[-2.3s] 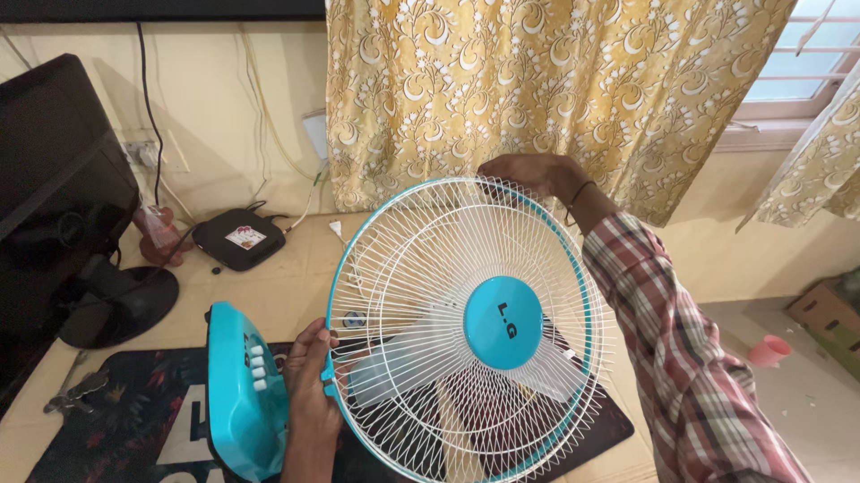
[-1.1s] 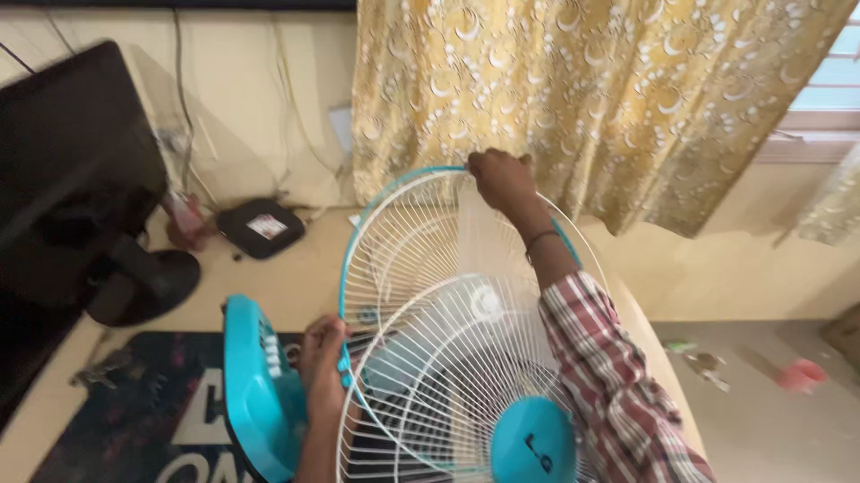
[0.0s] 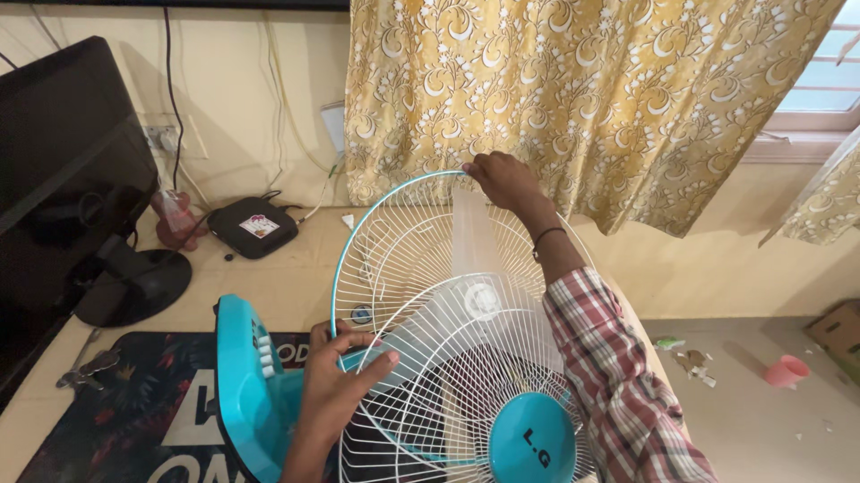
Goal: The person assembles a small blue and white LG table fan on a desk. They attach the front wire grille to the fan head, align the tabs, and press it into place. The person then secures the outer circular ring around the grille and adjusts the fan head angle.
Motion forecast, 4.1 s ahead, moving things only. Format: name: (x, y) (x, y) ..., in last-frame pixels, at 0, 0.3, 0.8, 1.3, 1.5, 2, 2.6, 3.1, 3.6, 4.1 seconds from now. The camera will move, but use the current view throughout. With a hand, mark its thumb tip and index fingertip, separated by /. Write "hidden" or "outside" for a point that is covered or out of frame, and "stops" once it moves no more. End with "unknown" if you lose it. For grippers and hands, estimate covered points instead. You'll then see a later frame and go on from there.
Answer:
white wire front grille with blue LG cap: (508, 402) (502, 402) (513, 383) (513, 367) (513, 365) (512, 367) (519, 377) (509, 345) (503, 321) (493, 323)
left hand: (394, 359)/(377, 346) (387, 350)/(376, 349) (377, 335)/(373, 335) (366, 331)/(361, 328) (367, 331)/(360, 330) (374, 330)/(364, 333) (380, 337)/(368, 343) (360, 322)/(356, 324) (345, 310)/(348, 318) (340, 279)/(345, 278)
right hand: (467, 166)/(481, 178) (476, 164)/(482, 157) (593, 232)/(587, 218) (597, 213)/(549, 232) (579, 213)/(550, 234) (568, 225)/(561, 228) (575, 240)/(562, 232) (587, 235)/(567, 234) (589, 245)/(565, 242) (598, 265)/(582, 262)

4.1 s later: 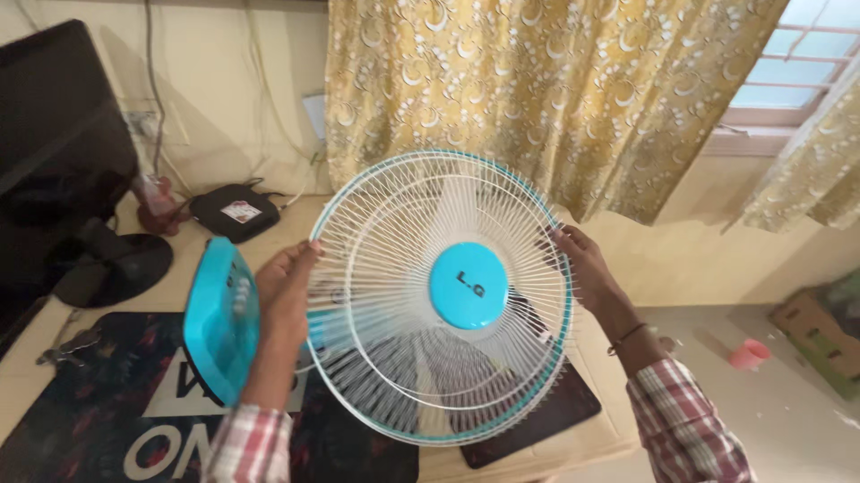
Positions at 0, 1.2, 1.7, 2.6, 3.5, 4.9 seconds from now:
left hand: (313, 245)/(318, 246) (314, 239)/(312, 231) (312, 240)/(309, 229) (316, 234)/(314, 225) (311, 231)/(314, 237) (296, 227)/(304, 249)
right hand: (557, 232)/(543, 231) (562, 246)/(560, 226) (562, 244)/(559, 225) (560, 240)/(568, 216) (560, 237)/(554, 229) (581, 234)/(559, 254)

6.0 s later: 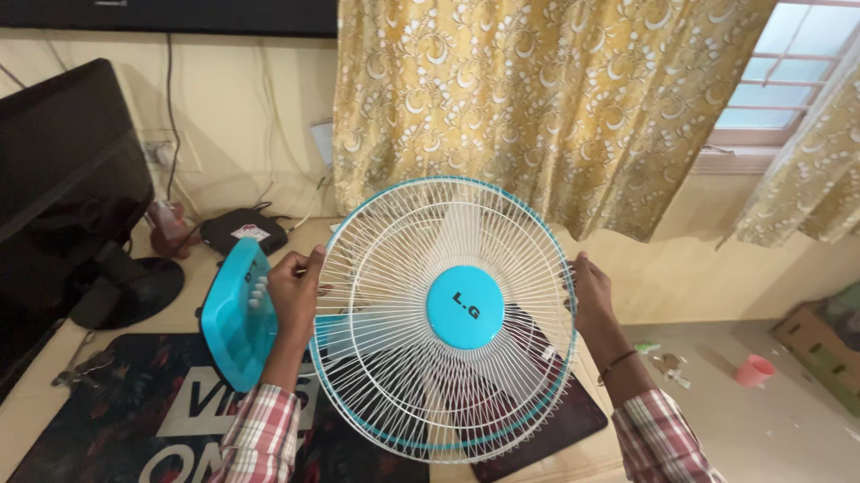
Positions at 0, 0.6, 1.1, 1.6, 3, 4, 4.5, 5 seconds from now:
left hand: (319, 248)/(318, 274) (309, 244)/(313, 279) (310, 243)/(320, 278) (308, 273)/(323, 260) (319, 270)/(329, 273) stops
right hand: (583, 253)/(564, 266) (564, 268)/(565, 264) (567, 273)/(569, 265) (574, 271)/(568, 267) (578, 275)/(568, 273) (578, 266)/(569, 271) stops

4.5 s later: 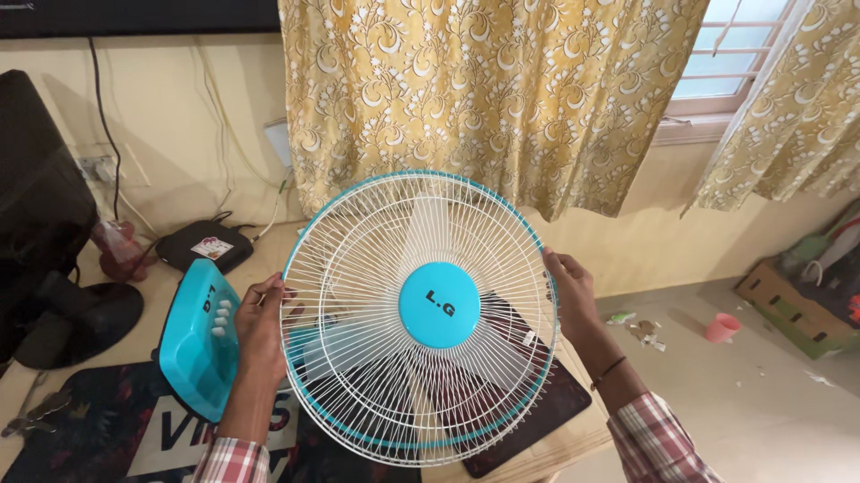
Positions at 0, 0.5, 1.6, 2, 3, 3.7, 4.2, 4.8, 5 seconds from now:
left hand: (280, 284)/(282, 278) (279, 282)/(281, 285) (277, 290)/(278, 296) (279, 289)/(279, 292) (281, 292)/(284, 264) (284, 289)/(285, 264) (280, 290)/(285, 274) (283, 276)/(288, 280) (283, 277)/(287, 283)
right hand: (550, 252)/(538, 259) (549, 252)/(534, 261) (550, 261)/(541, 260) (552, 266)/(540, 259) (551, 257)/(535, 246) (554, 257)/(537, 276) (558, 258)/(545, 286) (557, 261)/(542, 274) (558, 263)/(543, 276)

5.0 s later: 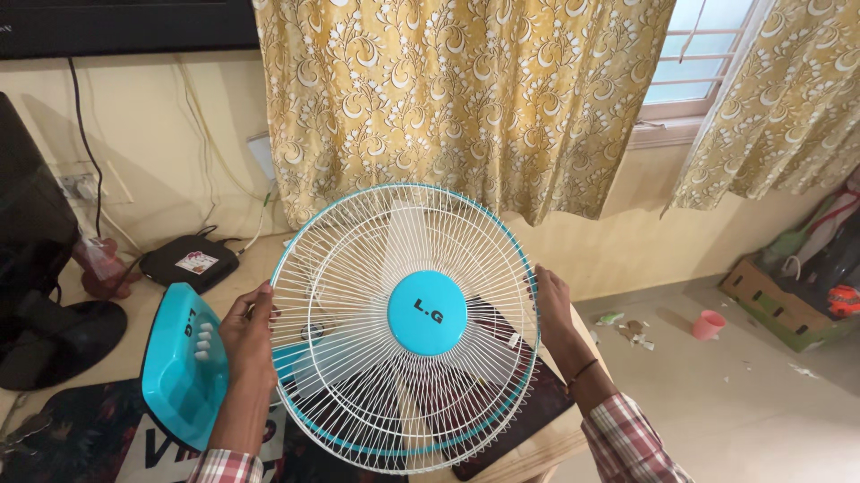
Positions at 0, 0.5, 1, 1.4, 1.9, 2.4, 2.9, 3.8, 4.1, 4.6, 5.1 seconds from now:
right hand: (540, 267)/(527, 280) (535, 268)/(527, 282) (538, 268)/(524, 279) (474, 190)/(478, 184) (354, 184)/(358, 191) (352, 181)/(363, 192) (360, 183)/(364, 191) (406, 172)/(402, 179) (408, 168)/(407, 181) (417, 171)/(411, 179) (434, 169)/(430, 184)

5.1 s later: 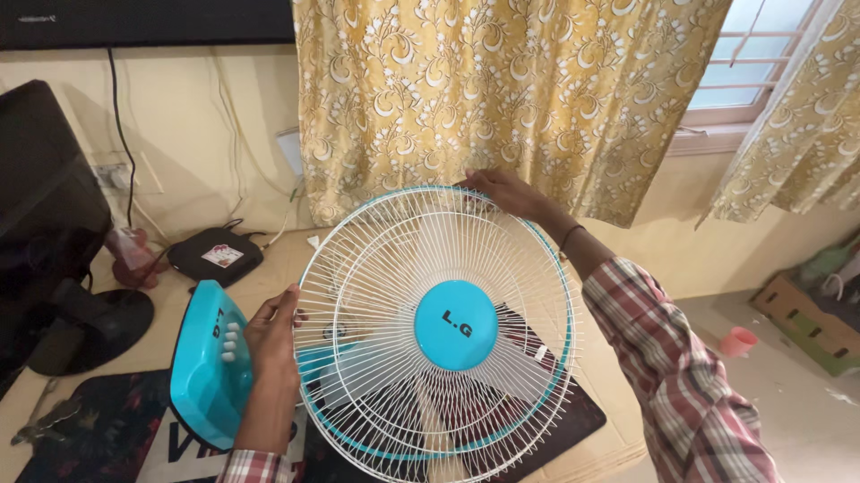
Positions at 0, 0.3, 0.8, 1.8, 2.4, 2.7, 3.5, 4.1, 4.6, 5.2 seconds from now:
white wire front grille with blue LG cap: (450, 329) (450, 330) (448, 327) (448, 325) (448, 324) (447, 324) (441, 319) (435, 306) (424, 285) (420, 281)
blue and white table fan: (368, 346) (367, 344) (363, 342) (366, 345) (366, 344) (364, 344) (355, 338) (351, 337) (346, 331) (344, 330)
left hand: (296, 290)/(299, 295) (297, 288)/(299, 292) (295, 288)/(298, 293) (292, 286)/(295, 293) (293, 286)/(297, 292) (293, 286)/(298, 293) (290, 283)/(291, 293) (286, 276)/(289, 289) (281, 260)/(287, 267) (281, 268)/(292, 266)
right hand: (469, 174)/(462, 188) (504, 190)/(483, 194) (544, 235)/(532, 230) (560, 256)/(542, 252) (568, 275)/(550, 274) (576, 303)/(557, 301) (580, 340)/(571, 326) (574, 331)/(562, 321) (570, 322)/(551, 309) (558, 349)/(547, 337)

